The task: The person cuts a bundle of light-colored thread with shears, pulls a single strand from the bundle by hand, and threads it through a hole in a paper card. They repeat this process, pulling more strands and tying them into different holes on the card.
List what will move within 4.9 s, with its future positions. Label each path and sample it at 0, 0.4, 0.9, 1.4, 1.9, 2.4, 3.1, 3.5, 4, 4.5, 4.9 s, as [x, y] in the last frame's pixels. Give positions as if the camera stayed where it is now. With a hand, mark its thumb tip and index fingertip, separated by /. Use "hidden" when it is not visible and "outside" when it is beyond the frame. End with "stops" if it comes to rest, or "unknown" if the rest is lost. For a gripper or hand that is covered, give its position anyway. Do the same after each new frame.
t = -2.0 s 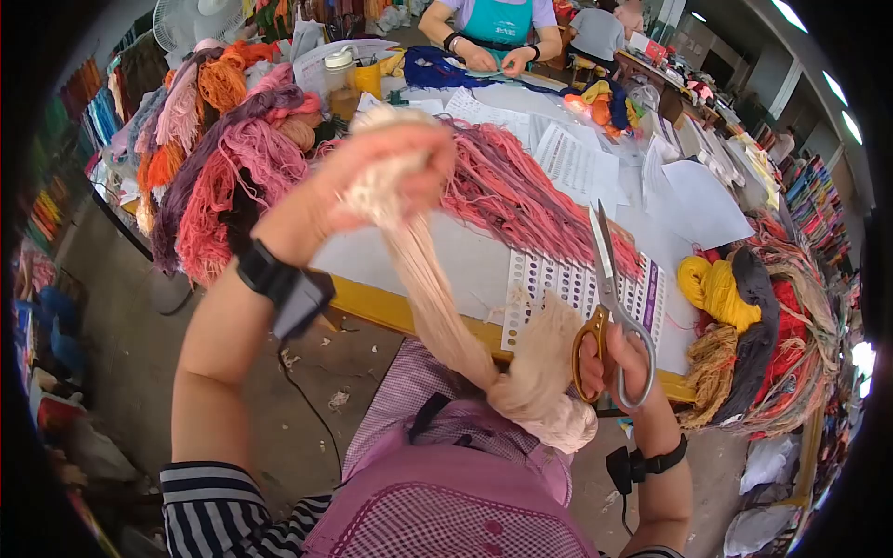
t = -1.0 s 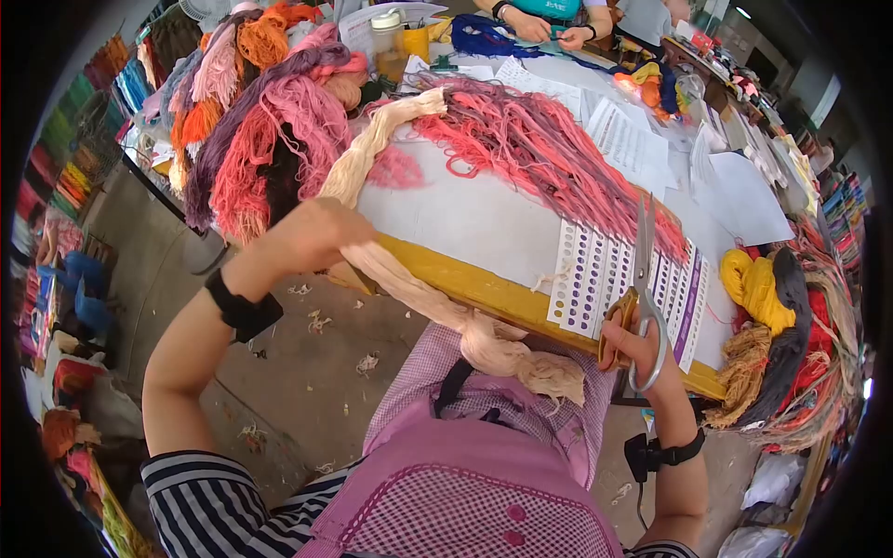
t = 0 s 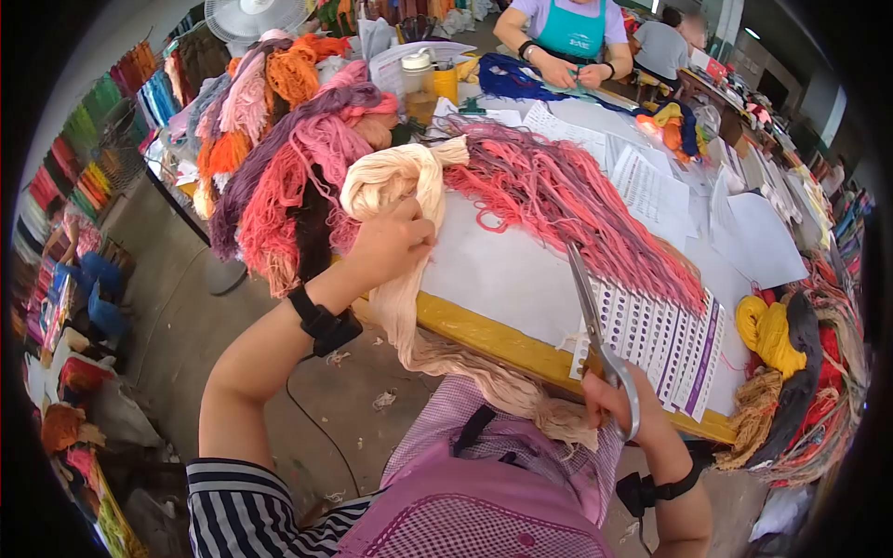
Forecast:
large shears with yellow and grey handles: [597, 346] [714, 293] [717, 255] [709, 248] stops
large cream thread bundle: [398, 293] [406, 270] [399, 280] [396, 278] [491, 294] [562, 306] [559, 342] [553, 355] [596, 346] [675, 436] [697, 404]
left hand: [426, 244]/[431, 235] [426, 215]/[423, 216] [419, 240]/[413, 233] [421, 175]/[417, 187] [498, 149]/[501, 170] [365, 297]/[361, 289] [417, 219]/[415, 211] [399, 216]/[394, 210] [371, 220]/[373, 225] [250, 255]/[251, 248] [266, 232]/[259, 234]
right hand: [581, 384]/[588, 389] [714, 304]/[728, 315] [717, 272]/[731, 273] [716, 269]/[726, 265] [477, 342]/[465, 310] [649, 325]/[590, 329] [674, 409]/[628, 404] [679, 423]/[642, 419] [769, 398]/[744, 377] [792, 412]/[768, 384] [761, 398]/[735, 371]

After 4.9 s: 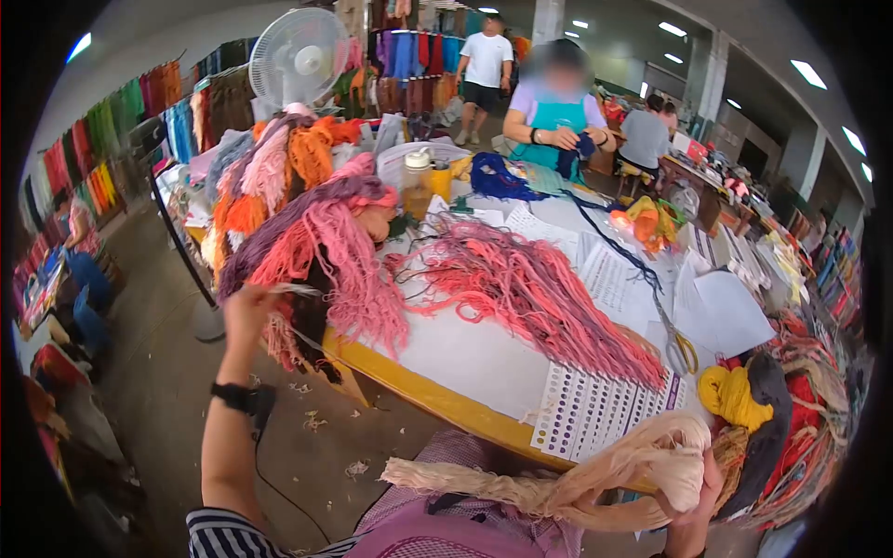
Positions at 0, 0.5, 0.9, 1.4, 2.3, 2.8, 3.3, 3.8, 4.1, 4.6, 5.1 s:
large cream thread bundle: [649, 460] [549, 430] [507, 372] [395, 377] [546, 364] [557, 373] [535, 371] [526, 380] [521, 378] [523, 378] [529, 382]
left hand: [274, 296]/[267, 295] [522, 518]/[548, 483] [410, 218]/[457, 214] [344, 251]/[359, 250] [577, 346]/[584, 349] [597, 362]/[598, 361] [578, 371]/[585, 368] [571, 375]/[579, 369] [565, 373]/[572, 373] [572, 377]/[576, 373] [554, 353]/[575, 363]
right hand: [711, 447]/[685, 429] [597, 422]/[550, 397] [563, 457]/[555, 438] [596, 451]/[604, 422] [583, 376]/[571, 368] [596, 379]/[590, 376] [596, 386]/[586, 384] [591, 388]/[583, 389] [584, 389]/[577, 386] [588, 387]/[581, 383] [609, 372]/[590, 374]

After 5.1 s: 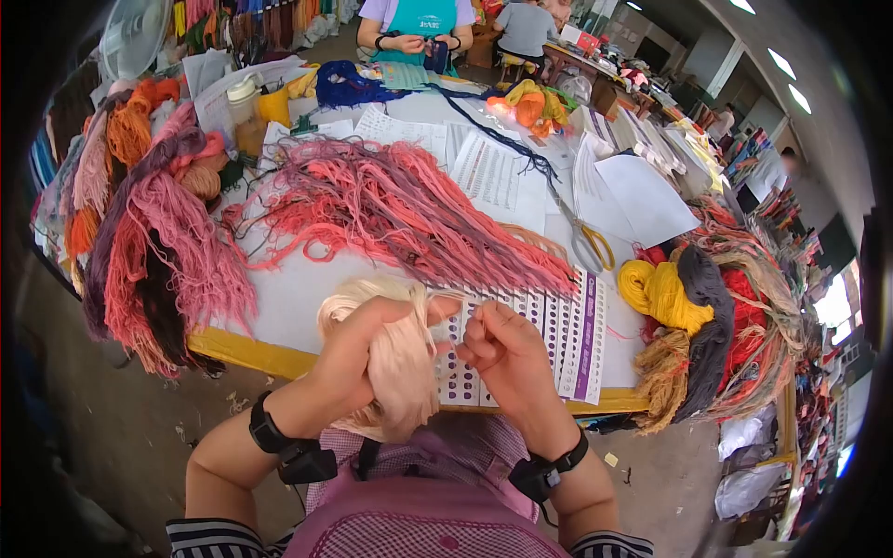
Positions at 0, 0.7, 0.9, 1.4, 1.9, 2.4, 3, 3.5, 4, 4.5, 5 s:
large cream thread bundle: [388, 342] [371, 346] [374, 347] [379, 349] [366, 345] [371, 340] [366, 347] [366, 347] [366, 344] [363, 347] [354, 351]
left hand: [408, 300]/[446, 302] [406, 330]/[432, 312] [411, 322]/[432, 311] [413, 314]/[434, 306] [408, 328]/[419, 320] [412, 313]/[423, 304] [401, 326]/[415, 315] [408, 331]/[411, 316] [414, 328]/[422, 317] [416, 341]/[419, 316] [392, 350]/[406, 328]
right hand: [496, 306]/[470, 312] [439, 342]/[432, 337] [451, 339]/[444, 331] [433, 335]/[424, 326] [442, 341]/[439, 337] [451, 320]/[434, 319] [436, 341]/[429, 334] [436, 342]/[430, 334] [440, 340]/[439, 337] [451, 317]/[444, 322] [426, 349]/[421, 334]

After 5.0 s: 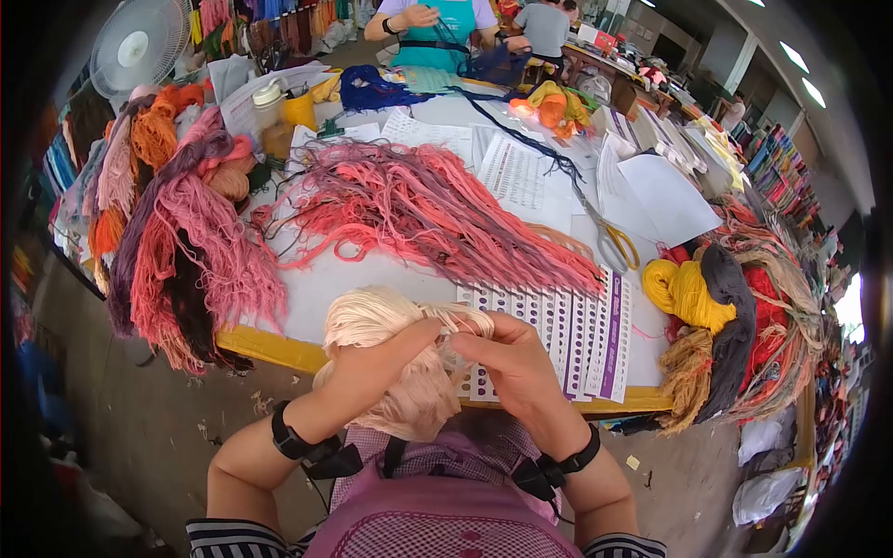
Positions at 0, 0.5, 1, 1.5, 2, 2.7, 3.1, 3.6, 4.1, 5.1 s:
large cream thread bundle: [388, 346] [379, 346] [380, 344] [394, 349] [396, 349] [402, 358] [403, 355] [404, 358] [396, 356] [277, 396]
left hand: [425, 345]/[438, 324] [442, 332]/[449, 318] [433, 339]/[446, 323] [418, 296]/[451, 306] [394, 281]/[438, 294] [408, 296]/[455, 304] [405, 291]/[444, 300] [409, 296]/[456, 311] [433, 327]/[460, 325] [131, 340]/[137, 352]
right hand: [459, 343]/[453, 329] [456, 337]/[450, 328] [474, 310]/[460, 306] [454, 337]/[441, 327] [459, 324]/[443, 313] [471, 307]/[447, 313] [469, 321]/[445, 315] [455, 340]/[440, 327] [465, 338]/[449, 325] [774, 302]/[774, 311]

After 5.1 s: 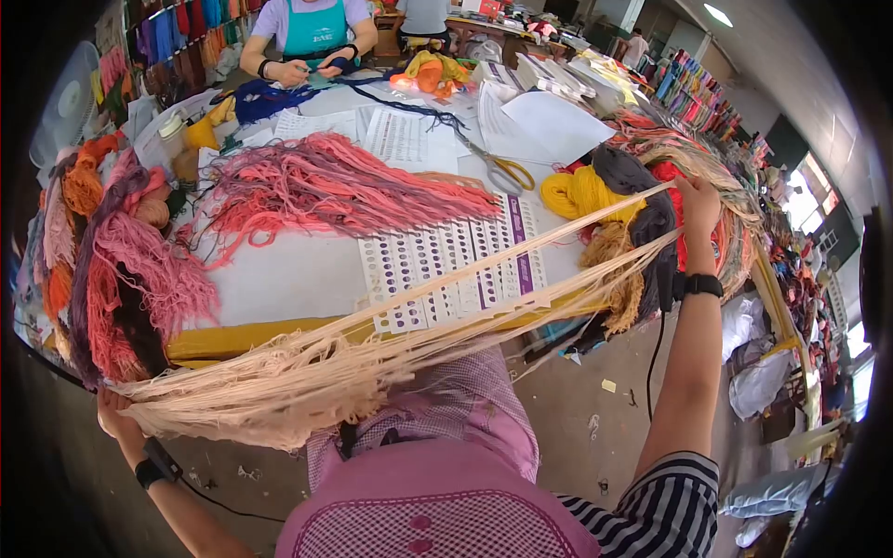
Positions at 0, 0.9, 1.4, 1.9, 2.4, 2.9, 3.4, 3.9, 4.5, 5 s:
large cream thread bundle: [237, 402] [178, 352] [285, 298] [311, 287] [318, 271] [270, 284] [315, 273] [218, 281] [282, 256] [286, 264]
thin bunch of cream thread strands: [614, 212] [648, 265] [402, 235] [359, 231] [360, 224] [341, 225] [359, 231] [292, 212] [238, 200] [242, 201]
white paper card with holes: [374, 286] [374, 286] [374, 286] [359, 276] [377, 268] [378, 272] [377, 275] [376, 271] [372, 270] [380, 274]
left hand: [99, 384]/[106, 394] [186, 307]/[202, 301] [349, 289]/[365, 287] [353, 243]/[361, 250] [361, 234]/[371, 242] [307, 229]/[312, 247] [364, 253]/[380, 251] [224, 209]/[225, 208] [342, 229]/[337, 240] [338, 237]/[336, 242]
right hand: [679, 176]/[684, 186] [684, 150]/[674, 156] [416, 250]/[417, 249] [368, 243]/[379, 247] [374, 240]/[373, 238] [372, 245]/[382, 239] [367, 241]/[384, 230] [374, 206]/[364, 227] [357, 237]/[356, 235] [362, 237]/[362, 232]

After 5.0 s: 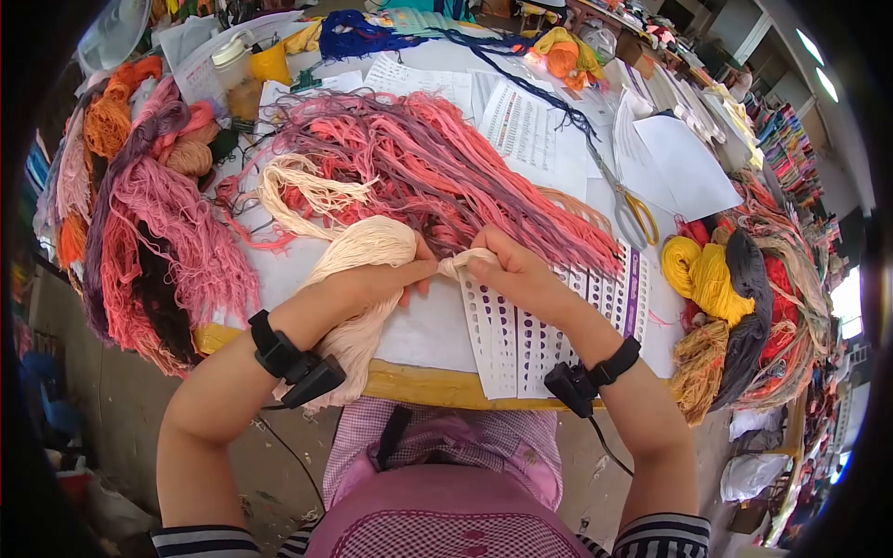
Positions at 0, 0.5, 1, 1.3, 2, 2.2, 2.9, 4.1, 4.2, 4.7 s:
large cream thread bundle: [359, 286] [316, 271] [361, 277] [331, 296] [417, 401] [420, 395] [373, 355] [362, 344] stops
left hand: [436, 267]/[432, 272] [368, 249]/[357, 249] [440, 274]/[413, 266] [420, 270]/[406, 259] [443, 288]/[508, 294] [507, 291]/[530, 295] [446, 329]/[468, 308] [422, 345]/[432, 317] [423, 321]/[440, 301] [422, 323]/[433, 307]
right hand: [468, 277]/[469, 267] [465, 286]/[465, 270] [449, 295]/[454, 261] [449, 300]/[458, 263] [481, 364]/[465, 352] [532, 364]/[514, 355] [500, 351]/[491, 343] [475, 352]/[465, 342] [473, 352]/[461, 342] [467, 351]/[461, 343]

